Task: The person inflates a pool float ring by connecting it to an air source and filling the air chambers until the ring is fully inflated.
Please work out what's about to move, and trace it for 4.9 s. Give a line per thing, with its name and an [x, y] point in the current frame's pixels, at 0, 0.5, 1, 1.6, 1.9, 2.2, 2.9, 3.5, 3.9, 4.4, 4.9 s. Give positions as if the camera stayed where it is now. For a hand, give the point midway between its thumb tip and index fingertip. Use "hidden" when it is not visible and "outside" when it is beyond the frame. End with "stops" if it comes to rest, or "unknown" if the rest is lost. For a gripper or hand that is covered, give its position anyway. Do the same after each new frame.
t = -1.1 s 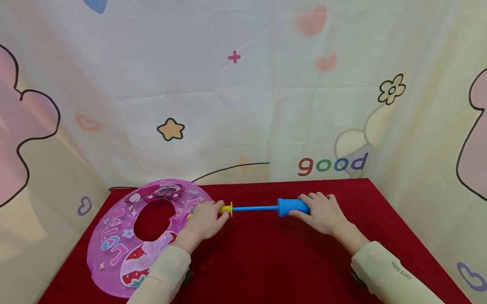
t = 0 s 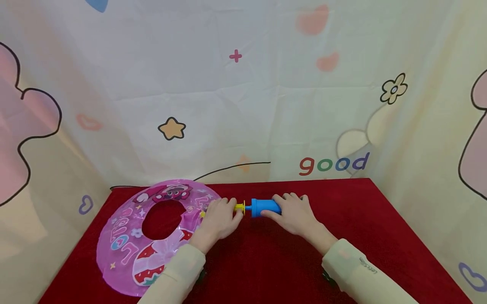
blue and yellow hand air pump: [257, 208] [266, 206] [265, 207] [259, 210] [265, 209] [267, 207] [257, 209] [261, 209] [269, 208] [264, 209] [259, 213]
left hand: [241, 208] [231, 208] [238, 208] [243, 210] [234, 210] [231, 209] [243, 207] [233, 208] [233, 208] [243, 209] [244, 212]
right hand: [269, 204] [291, 201] [282, 203] [270, 204] [286, 203] [293, 202] [267, 204] [279, 205] [295, 205] [278, 205] [271, 207]

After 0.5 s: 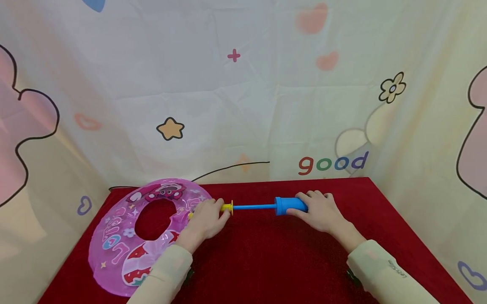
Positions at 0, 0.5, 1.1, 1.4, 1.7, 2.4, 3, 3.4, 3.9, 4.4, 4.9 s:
blue and yellow hand air pump: [266, 206] [264, 207] [258, 210] [264, 208] [267, 207] [256, 209] [260, 209] [269, 208] [263, 209] [258, 213] [274, 209]
left hand: [230, 208] [237, 207] [242, 210] [233, 210] [230, 209] [242, 206] [232, 208] [232, 208] [242, 209] [244, 211] [238, 210]
right hand: [291, 201] [281, 202] [269, 204] [285, 203] [292, 202] [266, 204] [278, 204] [294, 204] [277, 205] [270, 207] [299, 206]

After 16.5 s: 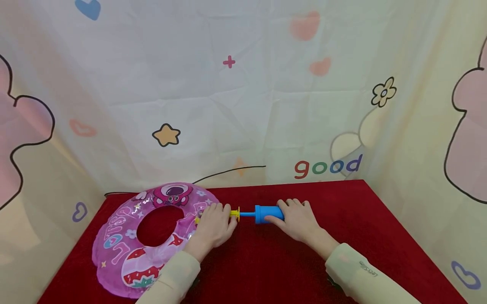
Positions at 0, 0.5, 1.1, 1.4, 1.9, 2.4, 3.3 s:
blue and yellow hand air pump: [258, 215] [271, 210] [258, 211] [251, 211] [264, 209] [266, 206] [246, 209]
right hand: [272, 210] [296, 205] [272, 206] [262, 205] [285, 203] [290, 199] [256, 203]

